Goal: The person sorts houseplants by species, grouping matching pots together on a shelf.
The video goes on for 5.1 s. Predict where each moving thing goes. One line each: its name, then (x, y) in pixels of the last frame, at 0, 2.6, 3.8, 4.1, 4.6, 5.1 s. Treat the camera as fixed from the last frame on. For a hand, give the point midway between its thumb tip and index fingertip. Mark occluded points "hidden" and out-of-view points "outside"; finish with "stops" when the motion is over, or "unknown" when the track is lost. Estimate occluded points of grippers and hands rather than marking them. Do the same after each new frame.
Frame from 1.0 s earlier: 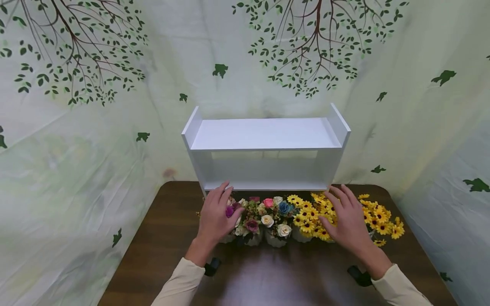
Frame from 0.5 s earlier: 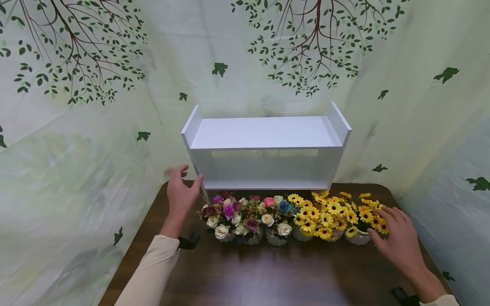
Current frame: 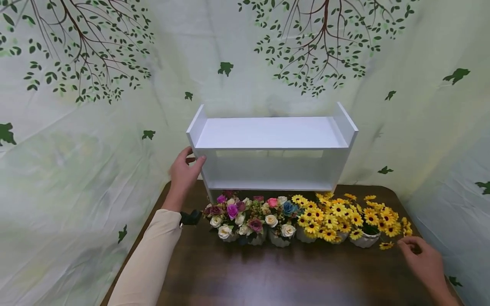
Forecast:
yellow sunflowers in white pot with rope rim: (372, 224) (422, 169) (379, 71) (349, 78) (329, 93) (328, 105)
left hand: (193, 151) (197, 164) stops
right hand: (395, 241) (407, 167) (361, 78) (330, 84) (313, 99) (312, 111)

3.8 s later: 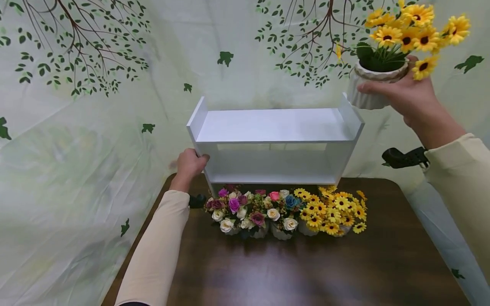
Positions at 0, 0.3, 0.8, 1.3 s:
yellow sunflowers in white pot with rope rim: (392, 59) (356, 67) (334, 84) (332, 97)
right hand: (369, 67) (336, 74) (317, 91) (315, 103)

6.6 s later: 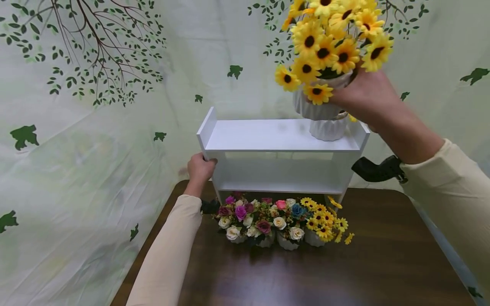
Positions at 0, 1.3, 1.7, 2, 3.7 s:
yellow sunflowers in white ribbed pot: (328, 59) (284, 105) (285, 105) (283, 106) (283, 102)
right hand: (310, 76) (274, 124) (272, 125) (275, 127) (319, 232)

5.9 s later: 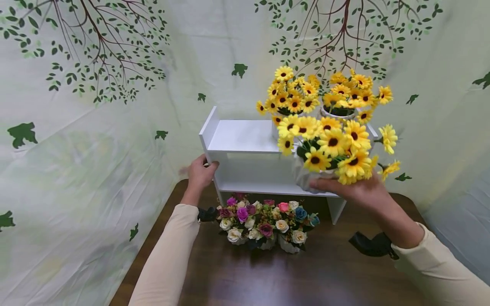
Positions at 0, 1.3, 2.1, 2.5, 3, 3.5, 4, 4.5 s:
yellow sunflowers in white ribbed pot: (329, 155) (229, 109) (238, 109) stops
right hand: (301, 161) (215, 122) (227, 119) (228, 118) (246, 145) (331, 189) (324, 237) (291, 235)

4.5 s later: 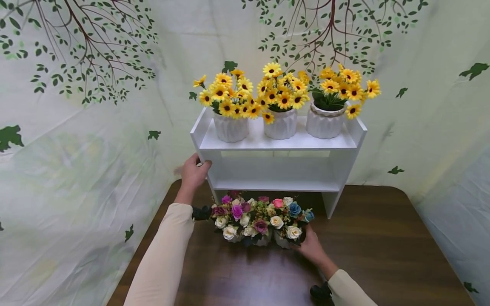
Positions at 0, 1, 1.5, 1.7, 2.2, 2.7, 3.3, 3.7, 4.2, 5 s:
pot of blue, pink and cream roses: (288, 222) (288, 221) (316, 222) (328, 222) (327, 205) (320, 170) (314, 164) stops
right hand: (286, 231) (281, 229) (306, 230) (318, 229) (319, 213) (311, 179) (305, 168) (310, 163) (311, 163) (284, 221)

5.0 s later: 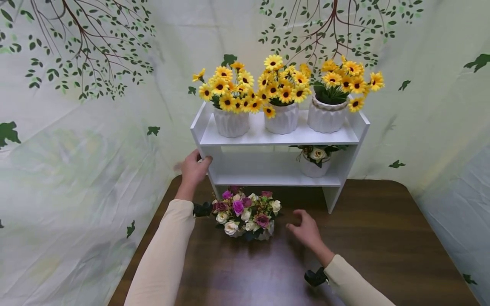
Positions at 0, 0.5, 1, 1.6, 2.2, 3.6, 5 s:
pot of mauve and cream roses: (262, 217) (262, 217) (262, 215) (272, 220) (288, 211) (277, 163) (276, 159)
right hand: (285, 216) (264, 228) (253, 226) (264, 230) (285, 219) (272, 174) (268, 162)

